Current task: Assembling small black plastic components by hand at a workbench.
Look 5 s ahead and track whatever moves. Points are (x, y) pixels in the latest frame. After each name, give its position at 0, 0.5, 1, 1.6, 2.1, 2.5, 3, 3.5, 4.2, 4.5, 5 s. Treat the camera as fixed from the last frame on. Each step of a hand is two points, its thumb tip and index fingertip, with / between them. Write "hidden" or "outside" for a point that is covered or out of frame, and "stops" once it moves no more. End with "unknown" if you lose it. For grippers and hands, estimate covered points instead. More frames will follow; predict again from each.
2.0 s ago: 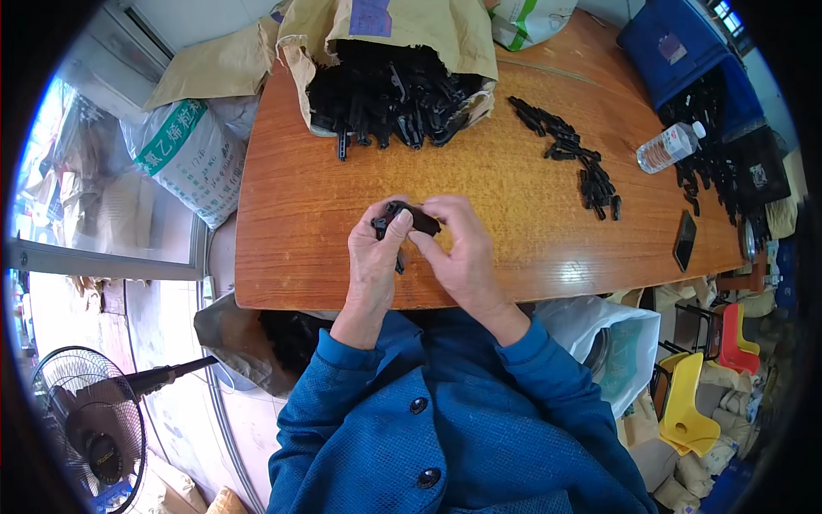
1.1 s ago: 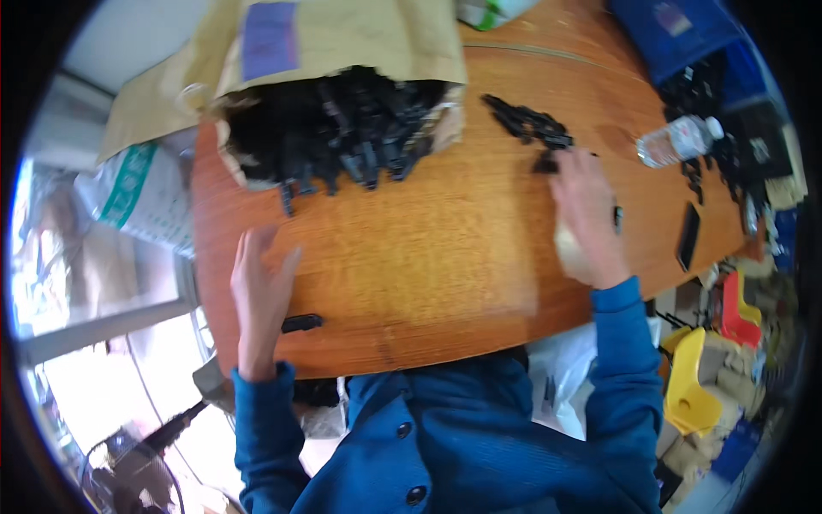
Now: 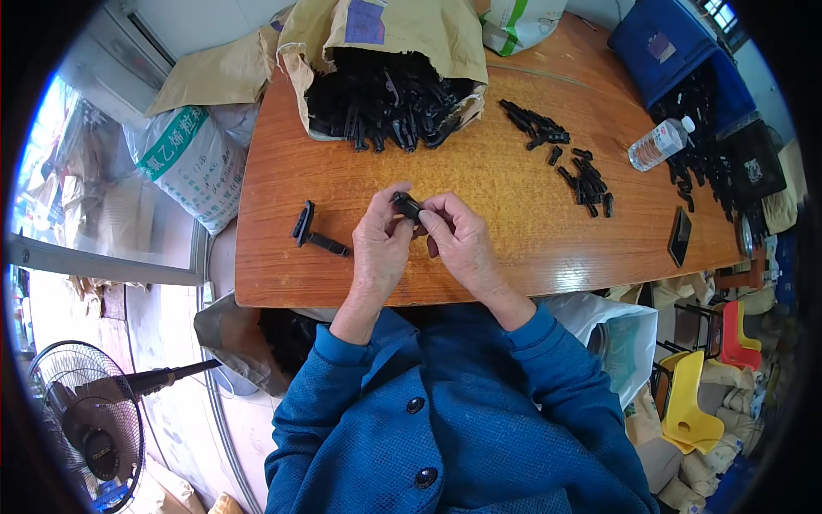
black plastic clip: (406, 206) (408, 208) (407, 206) (334, 211) stops
black plastic clip: hidden hidden hidden (354, 117) (396, 174) (403, 188) (416, 189) (392, 194) (340, 201) stops
black plastic clip: hidden hidden hidden hidden hidden hidden hidden hidden (356, 156) (382, 183) (405, 197)
small black plastic lever: (555, 155) (555, 155) (555, 155) (556, 143) (418, 179) hidden hidden hidden hidden hidden hidden
small black plastic lever: hidden hidden hidden hidden (532, 140) (532, 140) (532, 140) (532, 140) (520, 152) (422, 181) (421, 207)
left hand: (410, 219)/(406, 186) (409, 207)/(405, 193) (405, 188)/(405, 178) (356, 120)/(344, 105) (406, 185)/(393, 150) (416, 192)/(406, 171) (418, 176)/(421, 168) (398, 175)/(403, 165) (370, 158)/(358, 152) (406, 192)/(395, 176) (414, 209)/(403, 178)
right hand: (424, 213)/(421, 214) (427, 211)/(434, 199) (407, 200)/(413, 204) (549, 148)/(550, 137) (432, 177)/(423, 171) (422, 195)/(421, 197) (420, 197)/(418, 197) (441, 188)/(443, 178) (525, 159)/(523, 144) (430, 190)/(423, 175) (417, 206)/(415, 201)

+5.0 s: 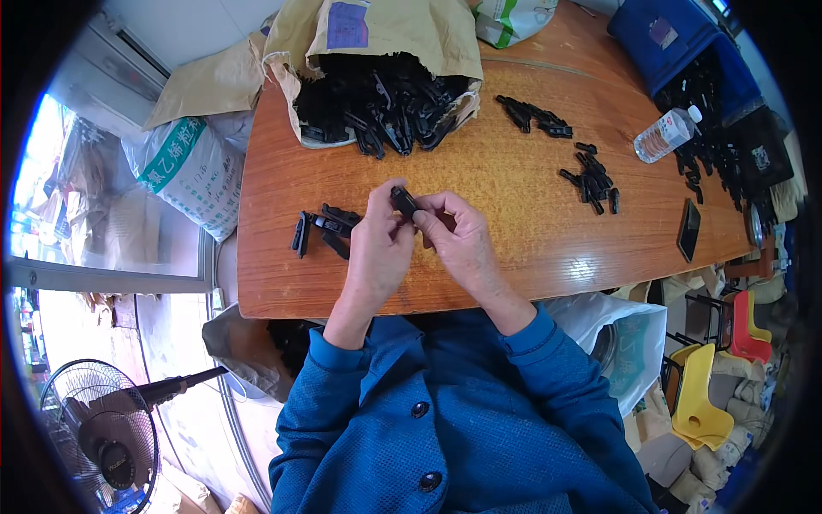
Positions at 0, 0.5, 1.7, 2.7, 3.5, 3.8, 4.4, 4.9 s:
black plastic clip: (405, 203) (411, 199) (367, 221) stops
black plastic clip: hidden hidden hidden (414, 235) (397, 207) (402, 213) (394, 226) hidden
black plastic clip: hidden hidden hidden hidden hidden hidden (366, 146) (419, 175)
small black plastic lever: hidden (558, 116) (558, 100) (427, 251) hidden hidden hidden hidden
small black plastic lever: hidden hidden hidden (568, 175) (568, 175) (568, 175) (511, 178) (438, 187)
left hand: (413, 218)/(400, 186) (417, 196)/(413, 180) (348, 120)/(362, 102) (405, 210)/(426, 217) (390, 192)/(394, 178) (406, 185)/(408, 177) (355, 140)/(365, 125) (414, 177)/(417, 160)
right hand: (416, 214)/(413, 209) (424, 202)/(430, 190) (564, 126)/(565, 115) (453, 254)/(443, 247) (401, 210)/(406, 197) (418, 211)/(422, 203) (573, 151)/(562, 133) (448, 191)/(446, 182)

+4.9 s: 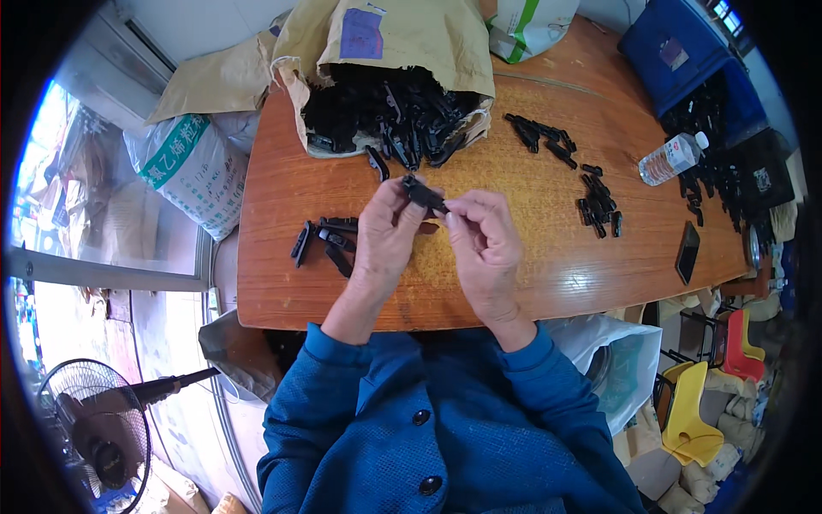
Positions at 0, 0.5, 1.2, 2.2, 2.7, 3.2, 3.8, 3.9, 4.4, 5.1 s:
black plastic clip: (423, 195) (426, 211) (411, 221) (398, 216) (392, 214) stops
black plastic clip: (376, 163) (376, 163) (376, 163) (420, 195) (427, 227) (423, 222) (425, 225) (435, 231) (424, 255) (424, 255)
small black plastic lever: hidden hidden (573, 178) (440, 201) (450, 231) hidden hidden hidden hidden hidden
small black plastic lever: hidden hidden hidden (597, 214) (597, 214) (597, 214) (597, 214) (597, 214) (600, 214) (445, 194)
left hand: (420, 201)/(423, 183) (419, 210)/(419, 195) (413, 208)/(416, 201) (414, 189)/(419, 185) (445, 240)/(435, 220) (433, 230)/(430, 215) (429, 211)/(432, 202) (437, 218)/(440, 210) (407, 159)/(401, 150) (408, 188)/(401, 162)
right hand: (454, 218)/(452, 209) (449, 238)/(446, 226) (423, 237)/(429, 225) (446, 218)/(435, 199) (451, 238)/(449, 235) (443, 239)/(443, 238) (434, 232)/(437, 230) (441, 234)/(443, 230) (600, 225)/(609, 209) (451, 207)/(444, 191)

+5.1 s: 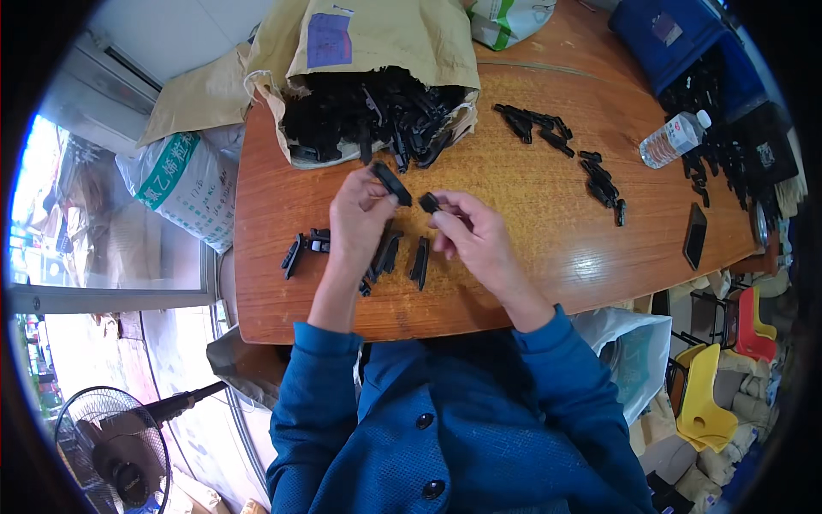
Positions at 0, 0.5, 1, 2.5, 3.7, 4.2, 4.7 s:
black plastic clip: (390, 182) (411, 214) (440, 225) (354, 224) stops
black plastic clip: hidden hidden hidden (414, 214) (461, 207) stops
black plastic clip: hidden hidden hidden hidden hidden (419, 173) (461, 201)
small black plastic lever: (430, 203) (425, 224) hidden hidden hidden hidden hidden
small black plastic lever: (619, 212) (619, 212) (619, 212) (430, 227) hidden hidden hidden
small black plastic lever: hidden hidden hidden (585, 210) (585, 210) (569, 205) (482, 214)
left hand: (393, 198)/(384, 172) (420, 225)/(412, 204) (439, 212)/(438, 200) (400, 214)/(406, 193) (378, 157)/(383, 138) (398, 183)/(401, 176) (455, 204)/(449, 197)
right hand: (438, 216)/(431, 199) (425, 230)/(427, 235) (438, 237)/(439, 227) (431, 228)/(426, 220) (578, 206)/(585, 187) (567, 216)/(573, 215) (474, 216)/(481, 209)

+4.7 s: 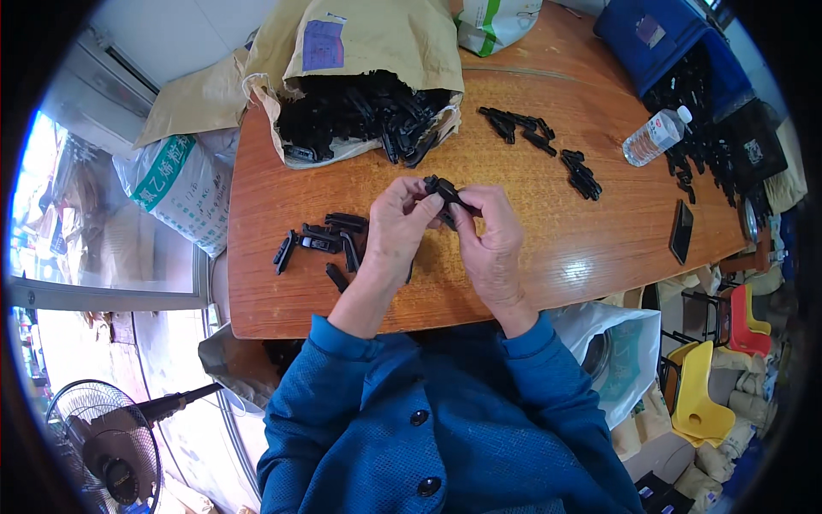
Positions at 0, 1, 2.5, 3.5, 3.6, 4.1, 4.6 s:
black plastic clip: (443, 190) (468, 222) (478, 254) stops
black plastic clip: hidden hidden (393, 161) (425, 219) (426, 222) (434, 223) (433, 240)
small black plastic lever: (534, 139) (534, 139) (450, 190) hidden hidden hidden hidden
left hand: (438, 195)/(433, 189) (468, 214)/(471, 200) (392, 179)/(386, 161) (425, 222)/(424, 205) (425, 221)/(424, 203) (428, 218)/(430, 211) (428, 232)/(430, 221)
right hand: (457, 206)/(463, 198) (468, 232)/(470, 228) (465, 198)/(455, 185) (430, 237)/(438, 212) (422, 244)/(429, 228) (427, 237)/(444, 245) (424, 262)/(447, 254)

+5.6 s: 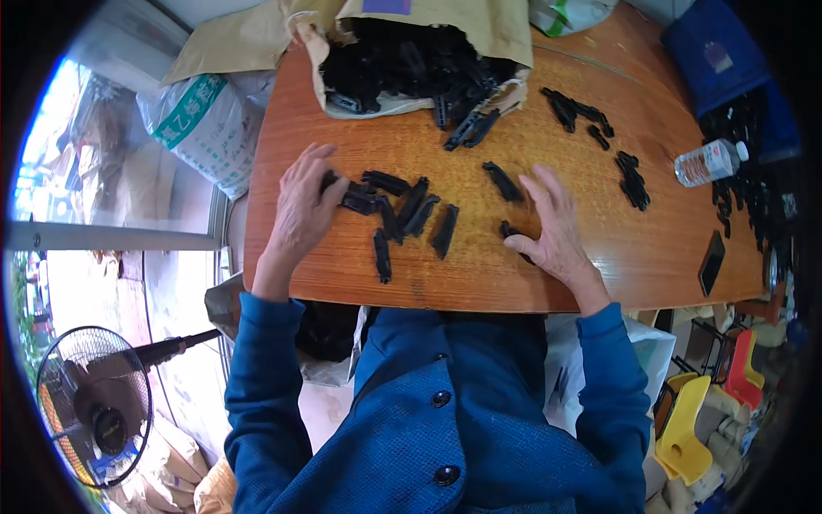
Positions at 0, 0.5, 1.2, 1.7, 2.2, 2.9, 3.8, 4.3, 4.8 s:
black plastic clip: (389, 218) (367, 235) hidden hidden hidden hidden hidden hidden hidden
black plastic clip: (421, 215) (386, 224) hidden hidden hidden hidden hidden hidden hidden
black plastic clip: (412, 202) (380, 207) hidden hidden hidden hidden hidden hidden hidden
black plastic clip: (444, 230) (402, 225) hidden hidden hidden hidden hidden hidden hidden
black plastic clip: (385, 182) (353, 208) hidden hidden hidden hidden hidden hidden hidden
black plastic clip: (502, 181) (394, 190) (302, 255) hidden hidden hidden hidden hidden hidden
black plastic clip: (515, 239) (422, 229) hidden hidden hidden hidden hidden hidden hidden
black plastic clip: hidden hidden hidden hidden (459, 120) (452, 148) (445, 213) (447, 203) (441, 171)
small black plastic lever: (597, 136) (597, 136) (597, 136) (597, 136) (597, 136) (509, 166) hidden hidden hidden
left hand: (340, 179)/(332, 173) (364, 217)/(355, 184) (280, 296)/(275, 280) (247, 324)/(250, 320) (441, 152)/(439, 135) (436, 148)/(446, 149) (452, 218)/(453, 195) (445, 202)/(449, 187) (431, 166)/(441, 168)
right hand: (502, 242)/(526, 178) (389, 255)/(385, 185) (296, 288)/(291, 258) (284, 351)/(264, 328) (579, 178)/(587, 161) (519, 174)/(516, 154) (454, 228)/(458, 222) (441, 230)/(452, 214) (510, 156)/(527, 121)

